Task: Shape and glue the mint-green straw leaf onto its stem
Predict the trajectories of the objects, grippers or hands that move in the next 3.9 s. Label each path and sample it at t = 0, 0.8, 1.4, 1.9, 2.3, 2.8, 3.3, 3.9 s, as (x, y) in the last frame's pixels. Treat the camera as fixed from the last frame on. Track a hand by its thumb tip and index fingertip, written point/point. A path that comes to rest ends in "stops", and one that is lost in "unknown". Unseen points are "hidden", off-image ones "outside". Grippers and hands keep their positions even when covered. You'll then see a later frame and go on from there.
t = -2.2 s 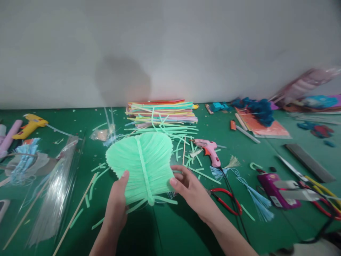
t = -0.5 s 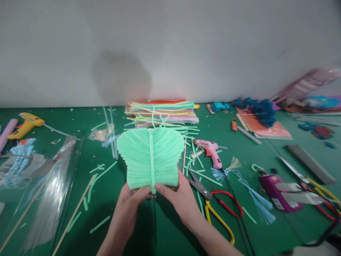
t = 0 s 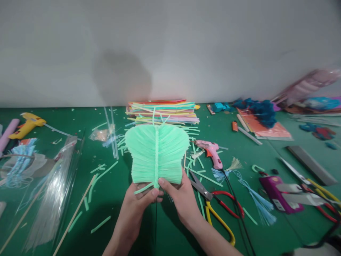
mint-green pipe-cleaner leaf: (157, 154) (167, 151) (169, 152) (163, 153) stops
left hand: (159, 186)/(155, 180) (154, 182)/(153, 186) (154, 183)/(154, 187) (151, 179)/(150, 180) (150, 179)/(146, 190) (150, 180)/(146, 189) (150, 179)/(147, 187) (149, 180)/(146, 185)
right hand: (160, 178)/(166, 165) (164, 173)/(163, 163) (164, 172)/(164, 158) (157, 175)/(160, 166) (155, 178)/(157, 169) (158, 177)/(158, 164) (159, 176)/(158, 163) (154, 179)/(157, 166)

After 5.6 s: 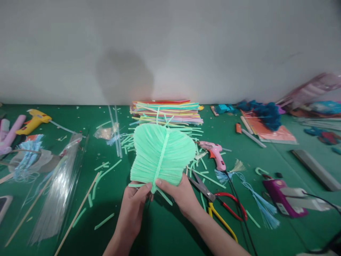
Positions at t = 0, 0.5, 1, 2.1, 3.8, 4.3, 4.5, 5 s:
mint-green pipe-cleaner leaf: (163, 155) (161, 156) (166, 151) (164, 149) hidden hidden hidden (138, 183)
long mint-green pipe cleaner: hidden hidden hidden hidden (158, 125) (152, 104) (155, 100) (147, 201)
left hand: (153, 181)/(151, 185) (152, 182)/(151, 185) (160, 185)/(159, 192) (151, 179)/(158, 192) unknown
right hand: (156, 181)/(157, 171) (156, 180)/(156, 173) (157, 179)/(160, 172) (166, 174)/(161, 171) (161, 131)/(161, 126) (173, 100)/(171, 102) (181, 95)/(180, 102) (178, 205)/(179, 214)

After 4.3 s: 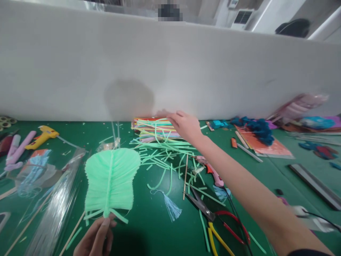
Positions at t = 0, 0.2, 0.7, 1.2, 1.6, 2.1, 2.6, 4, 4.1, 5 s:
mint-green pipe-cleaner leaf: hidden hidden (137, 199) (140, 197) (141, 200) (139, 198) (128, 178) (139, 190) (140, 190) (144, 189)
long mint-green pipe cleaner: (152, 122) (154, 120) (144, 218) (153, 229) (154, 210) (157, 201) (156, 202) (159, 211) stops
right hand: (170, 119)/(168, 120) (176, 116)/(176, 122) (175, 223)/(177, 234) (186, 236)/(192, 250) (182, 224)/(186, 239) (181, 221)/(175, 203) (188, 214)/(181, 206) (168, 213)/(163, 214) (168, 217)/(163, 219) (165, 216)/(160, 218)

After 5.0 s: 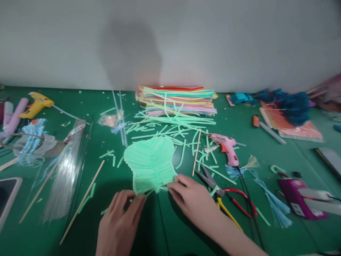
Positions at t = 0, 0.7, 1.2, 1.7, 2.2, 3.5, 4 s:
long mint-green pipe cleaner: (166, 187) (170, 185) (161, 187) (152, 189) (170, 185) (168, 183) (173, 190)
left hand: (140, 202)/(143, 197) (141, 196)/(141, 193) (138, 192)/(142, 197) (114, 210)/(110, 210) (140, 208)/(142, 193) (140, 194)/(141, 186) (139, 195)/(143, 194)
right hand: (174, 190)/(168, 191) (187, 187)/(180, 181) (157, 189)/(153, 186) (155, 192)/(151, 184) (180, 189)/(179, 187) (175, 184)/(165, 181) (174, 190)/(168, 187)

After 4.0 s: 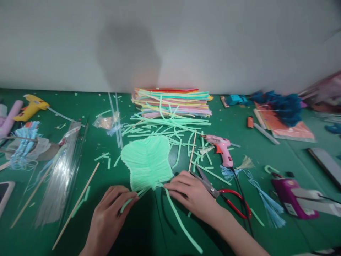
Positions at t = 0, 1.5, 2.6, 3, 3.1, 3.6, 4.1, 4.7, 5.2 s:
mint-green pipe-cleaner leaf: (148, 162) (147, 164) (147, 162) (146, 162) (146, 162) (146, 163) (146, 166) (147, 172) (145, 174)
long mint-green pipe cleaner: (167, 192) (154, 190) (141, 189) (138, 189) (136, 197) (133, 194) (128, 203) (130, 205) (128, 208)
left hand: (134, 197)/(138, 196) (134, 199)/(129, 186) (145, 192)/(151, 193) (148, 189)/(148, 188) (147, 188)/(144, 182) (144, 187)/(145, 189) (133, 201)/(133, 205) (118, 217)/(122, 212) (116, 220)/(121, 215)
right hand: (169, 192)/(163, 189) (158, 186)/(151, 183) (153, 185)/(147, 182) (152, 184)/(149, 185) (152, 185)/(147, 188) (151, 192)/(147, 185) (161, 181)/(163, 186) (178, 192)/(177, 197) (179, 194)/(177, 201)

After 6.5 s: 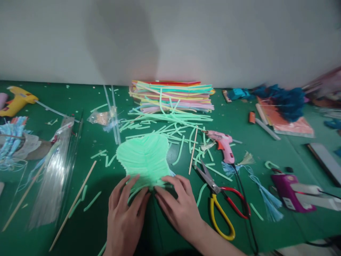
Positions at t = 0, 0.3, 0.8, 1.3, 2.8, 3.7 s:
long mint-green pipe cleaner: (132, 196) (133, 194) (135, 192) (136, 191) (135, 191) (147, 187)
left hand: (145, 193)/(148, 189) (147, 190)/(149, 186) (147, 190)/(151, 186) (149, 186)/(152, 183) (144, 199)/(148, 188) (150, 207)/(147, 185)
right hand: (161, 193)/(156, 188) (161, 189)/(157, 184) (161, 186)/(158, 183) (160, 183)/(156, 182) (164, 190)/(157, 183) (178, 192)/(170, 182)

